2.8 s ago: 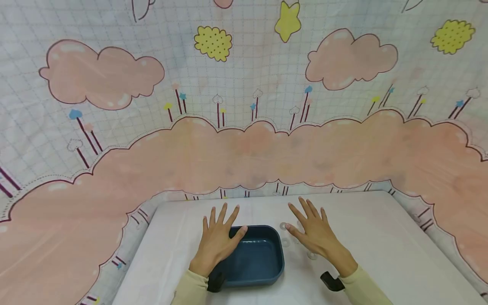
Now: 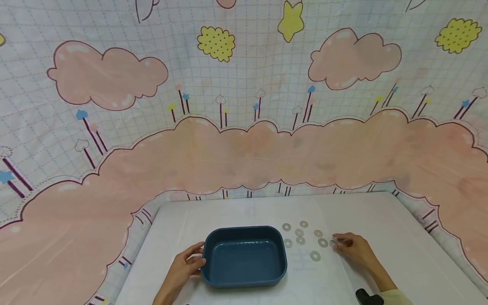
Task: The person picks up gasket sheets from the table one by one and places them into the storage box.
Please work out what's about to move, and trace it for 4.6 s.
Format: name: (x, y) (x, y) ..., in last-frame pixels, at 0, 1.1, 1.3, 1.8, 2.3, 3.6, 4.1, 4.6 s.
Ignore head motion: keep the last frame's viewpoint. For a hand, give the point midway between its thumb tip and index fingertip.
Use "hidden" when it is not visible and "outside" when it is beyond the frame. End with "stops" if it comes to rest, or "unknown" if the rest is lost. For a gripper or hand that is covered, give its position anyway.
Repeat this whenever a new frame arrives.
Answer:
small-holed metal washer: (333, 243) (333, 245) (332, 245) (321, 239) (307, 235) (265, 229) (249, 234) (236, 240)
right hand: (328, 242) (329, 244) (327, 241) (315, 236) (302, 232) (262, 225) (246, 230) (233, 236)

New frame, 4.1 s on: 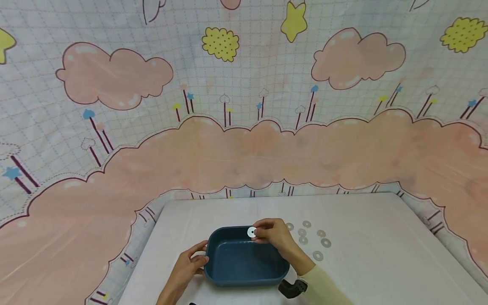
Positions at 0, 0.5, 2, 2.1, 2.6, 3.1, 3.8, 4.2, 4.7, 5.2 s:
small-holed metal washer: (252, 232) (239, 238) (227, 250) stops
right hand: (249, 228) (236, 234) (224, 247) (224, 247) (224, 240) (231, 231) (262, 226) (282, 222) (300, 222) (313, 224)

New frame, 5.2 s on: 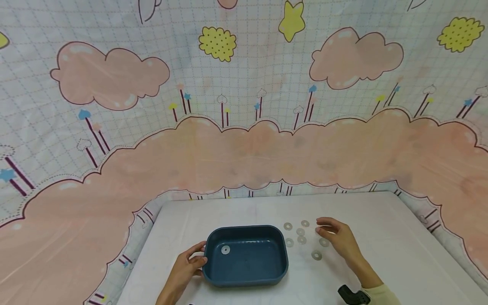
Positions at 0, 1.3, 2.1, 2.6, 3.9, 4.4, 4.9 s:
large-holed metal washer: (324, 242) (324, 242) (324, 241) (325, 242) (318, 237) (310, 234) (299, 232)
right hand: (311, 224) (319, 238) (320, 242) (320, 241) (314, 233) (307, 230) (295, 228)

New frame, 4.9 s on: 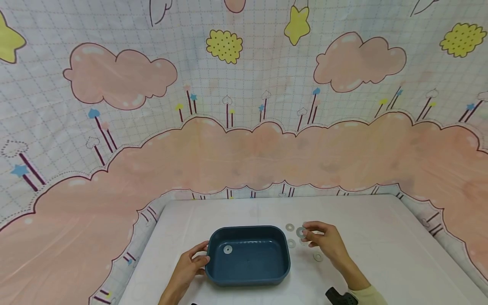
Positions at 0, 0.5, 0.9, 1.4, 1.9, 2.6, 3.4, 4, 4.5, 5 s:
large-holed metal washer: (301, 232) (288, 231) (275, 231) (261, 232) (251, 235) (241, 241) (240, 249) stops
right hand: (298, 228) (284, 227) (272, 227) (258, 230) (248, 231) (237, 238) (237, 247) (236, 245) (239, 244) (253, 235)

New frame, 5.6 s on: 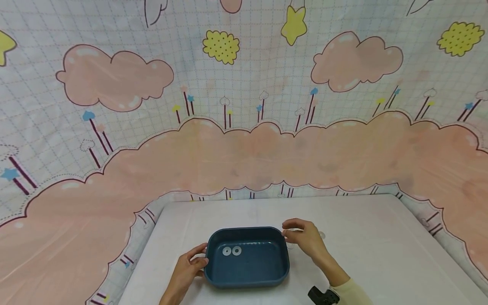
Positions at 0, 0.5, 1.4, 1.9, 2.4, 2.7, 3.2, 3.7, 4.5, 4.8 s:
right hand: (278, 228) (300, 225) (314, 224) (316, 228) (317, 233) (317, 234) (316, 235) (317, 235) (319, 231) (316, 229)

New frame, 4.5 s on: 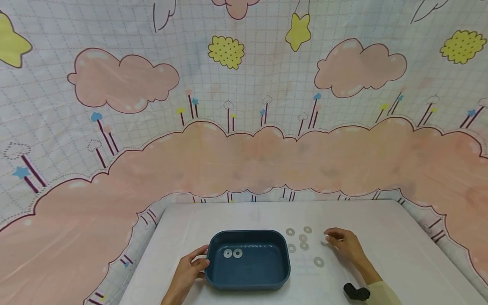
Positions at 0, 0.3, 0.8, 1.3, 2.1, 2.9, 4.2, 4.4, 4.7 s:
small-holed metal washer: (325, 240) (323, 238) (314, 233) (303, 231) (282, 229) (257, 236) (230, 250) (227, 254) (225, 257)
right hand: (320, 236) (317, 234) (310, 230) (300, 228) (278, 226) (252, 233) (225, 246) (223, 249) (221, 254)

